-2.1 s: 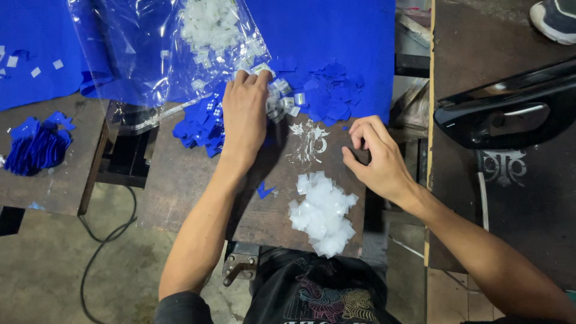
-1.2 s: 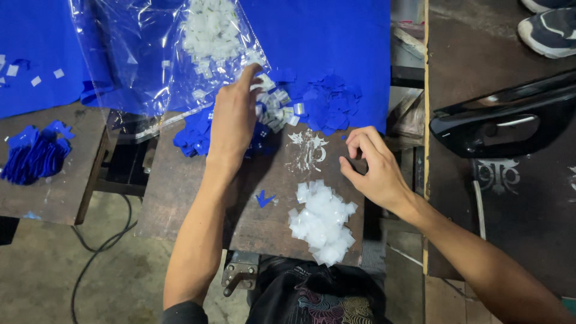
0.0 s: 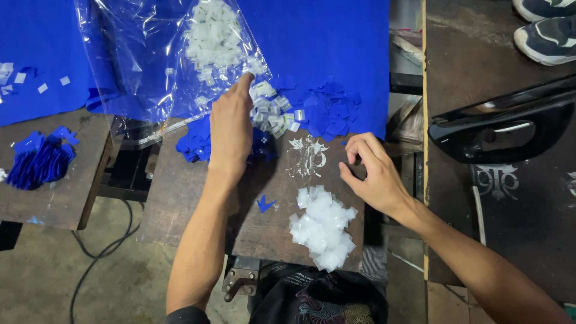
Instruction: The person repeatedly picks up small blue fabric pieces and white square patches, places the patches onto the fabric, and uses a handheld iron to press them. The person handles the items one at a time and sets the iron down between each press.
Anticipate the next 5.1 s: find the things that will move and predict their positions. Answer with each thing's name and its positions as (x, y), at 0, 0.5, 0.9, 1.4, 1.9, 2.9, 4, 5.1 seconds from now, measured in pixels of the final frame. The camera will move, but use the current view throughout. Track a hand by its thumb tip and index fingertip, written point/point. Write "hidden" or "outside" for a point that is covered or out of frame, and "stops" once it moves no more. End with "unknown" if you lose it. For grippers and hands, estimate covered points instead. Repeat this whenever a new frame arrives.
white square patch: hidden hidden hidden hidden (316, 115) (372, 136) hidden (343, 152)
left hand: (246, 108)/(252, 80) (258, 97)/(260, 83) (245, 93)/(250, 85) (247, 94)/(255, 86) (314, 121)/(311, 87) (339, 140)/(349, 108) (321, 132)/(316, 122) (339, 155)/(343, 146)
right hand: (341, 164)/(354, 165) (342, 162)/(355, 164) (342, 163)/(355, 165) (342, 164)/(356, 166) (349, 153)/(352, 146) (376, 135)/(372, 123) (340, 159)/(338, 158) (340, 155)/(342, 154)

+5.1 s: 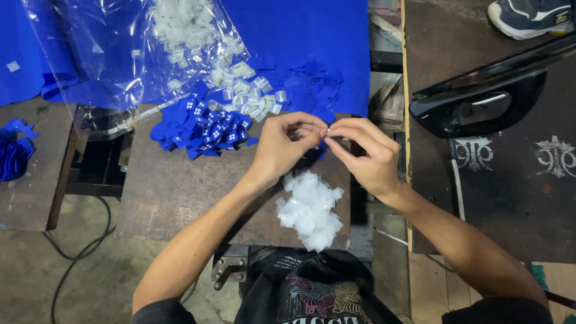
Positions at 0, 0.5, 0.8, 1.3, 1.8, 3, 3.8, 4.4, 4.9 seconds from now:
black handheld iron: (481, 95) (481, 95) (481, 95) (481, 95) (481, 95) (481, 95) (481, 95) (471, 82) (406, 137)
white square patch: (328, 131) (323, 138) stops
left hand: (324, 134)/(327, 125) (311, 159)/(310, 148) (314, 160)/(311, 151) (314, 159)/(310, 153) (314, 158)/(309, 152) (314, 159)/(308, 153) (319, 162)/(305, 156) (317, 159)/(282, 156) (316, 160)/(280, 153)
right hand: (325, 134)/(327, 132) (326, 140)/(324, 136) (322, 145)/(321, 139) (322, 144)/(322, 138) (323, 140)/(320, 137) (323, 144)/(322, 135) (522, 87)/outside (482, 58)/(516, 60) (372, 143)/(399, 123)

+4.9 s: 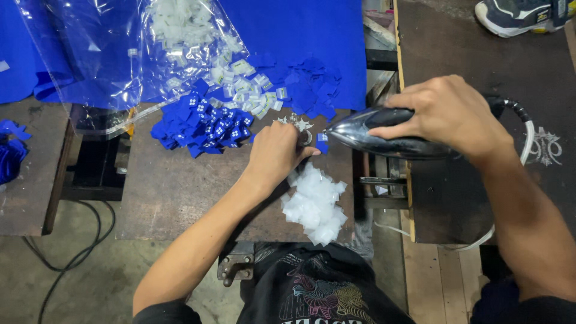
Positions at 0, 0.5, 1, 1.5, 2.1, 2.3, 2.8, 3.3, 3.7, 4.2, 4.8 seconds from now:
black handheld iron: (405, 131) (402, 131) (400, 130) (399, 126) (399, 127) (399, 126) (413, 131) (474, 74) (488, 90) (482, 89) (482, 89)
small blue fabric piece: (322, 143) (322, 143) (322, 143) (322, 143) (322, 143) (322, 143) (322, 143) (325, 144) (326, 143) (329, 141) (337, 116)
white square patch: (322, 137) (322, 137) (322, 137) (322, 137) (322, 137) (322, 137) (322, 137) (325, 137) (324, 137) (327, 135) (337, 112)
left hand: (318, 155)/(283, 150) (317, 155)/(284, 148) (318, 154)/(285, 151) (317, 154)/(286, 150) (318, 154)/(285, 154) (317, 154)/(285, 151) (319, 154)/(284, 152) (319, 149)/(317, 148) (311, 151)/(308, 159) (318, 147)/(315, 152) (342, 133)/(338, 127)
right hand: (376, 136)/(401, 115) (370, 138)/(387, 116) (368, 138)/(383, 113) (370, 138)/(385, 110) (369, 139)/(383, 112) (371, 138)/(383, 108) (382, 140)/(388, 112) (511, 47)/(519, 59) (520, 86)/(513, 99) (526, 132)/(560, 106) (344, 113)/(353, 91)

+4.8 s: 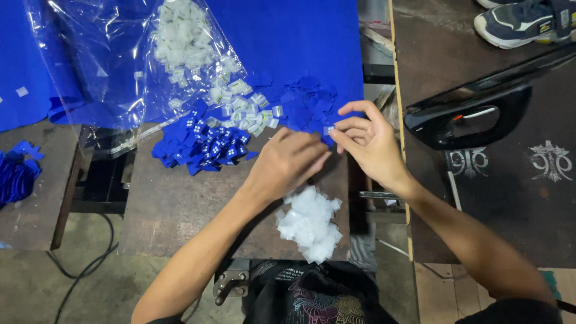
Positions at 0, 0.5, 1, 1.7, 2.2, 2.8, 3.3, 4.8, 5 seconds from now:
small blue fabric piece: (328, 136) (326, 142) (328, 143) (196, 114) (182, 113) (167, 111) stops
white square patch: hidden hidden hidden hidden hidden hidden (283, 117) (350, 122) (351, 122)
left hand: (329, 155)/(325, 149) (324, 145)/(323, 133) (325, 145)/(325, 133) (195, 114)/(205, 107) (203, 112)/(214, 100) (223, 123)/(226, 115) (279, 116)/(285, 104) (317, 134)/(321, 131) (318, 125)/(324, 119)
right hand: (333, 134)/(341, 112) (331, 136)/(330, 130) (339, 131)/(335, 129) (305, 207)/(313, 202) (309, 188)/(309, 187) (312, 183)/(311, 181) (320, 155)/(315, 150) (348, 127)/(355, 119) (350, 125)/(355, 118)

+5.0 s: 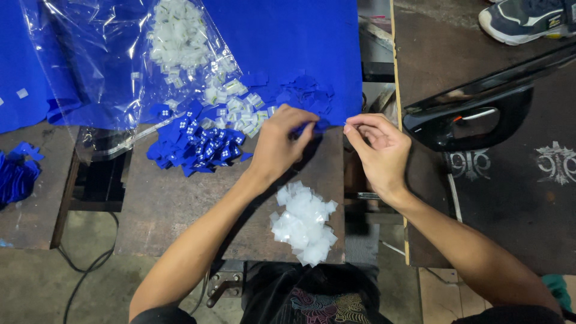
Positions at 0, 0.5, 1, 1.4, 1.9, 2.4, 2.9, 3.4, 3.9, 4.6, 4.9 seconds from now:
small blue fabric piece: (319, 125) (316, 122) (321, 135) (321, 137) (319, 166) (316, 162) stops
white square patch: (347, 123) (338, 128) (339, 128) (339, 128) (340, 128) (337, 136) (321, 143) (321, 144) (318, 151) stops
left hand: (313, 126)/(319, 121) (306, 124)/(307, 115) (296, 116)/(302, 113) (317, 130)/(316, 114) (314, 160)/(320, 154) (312, 156)/(312, 151) (315, 142)/(319, 132) (311, 145)/(313, 139) (303, 163)/(305, 155) stops
right hand: (346, 127)/(351, 120) (339, 129)/(337, 123) (328, 144)/(325, 137) (327, 143)/(324, 134) (344, 128)/(338, 121) (339, 134)/(331, 125) (320, 146)/(321, 132) (313, 150)/(315, 143) (316, 155)/(311, 144) stops

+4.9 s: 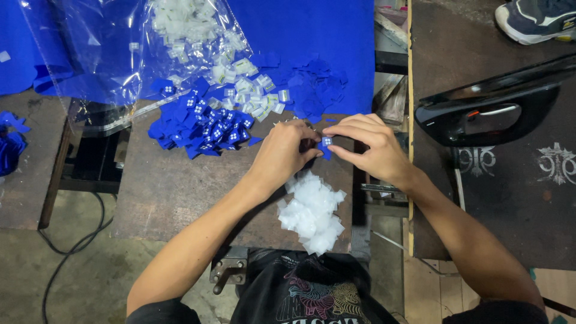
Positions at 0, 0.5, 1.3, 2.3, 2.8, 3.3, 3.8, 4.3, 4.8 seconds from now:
black handheld iron: (490, 104) (490, 104) (490, 104) (486, 93) (412, 135) (405, 136) stops
left hand: (317, 153)/(318, 140) (316, 154)/(318, 140) (317, 156)/(317, 151) (317, 157)/(312, 161) (305, 156)/(302, 157) (313, 157)/(305, 160) (313, 160)/(302, 163) (314, 159)/(313, 160) (312, 160)/(307, 162)
right hand: (329, 146)/(325, 133) (330, 146)/(325, 132) (348, 146)/(341, 126) (525, 94)/(526, 94) (371, 135)/(416, 125) (365, 141)/(403, 127) (366, 136)/(408, 126) stops

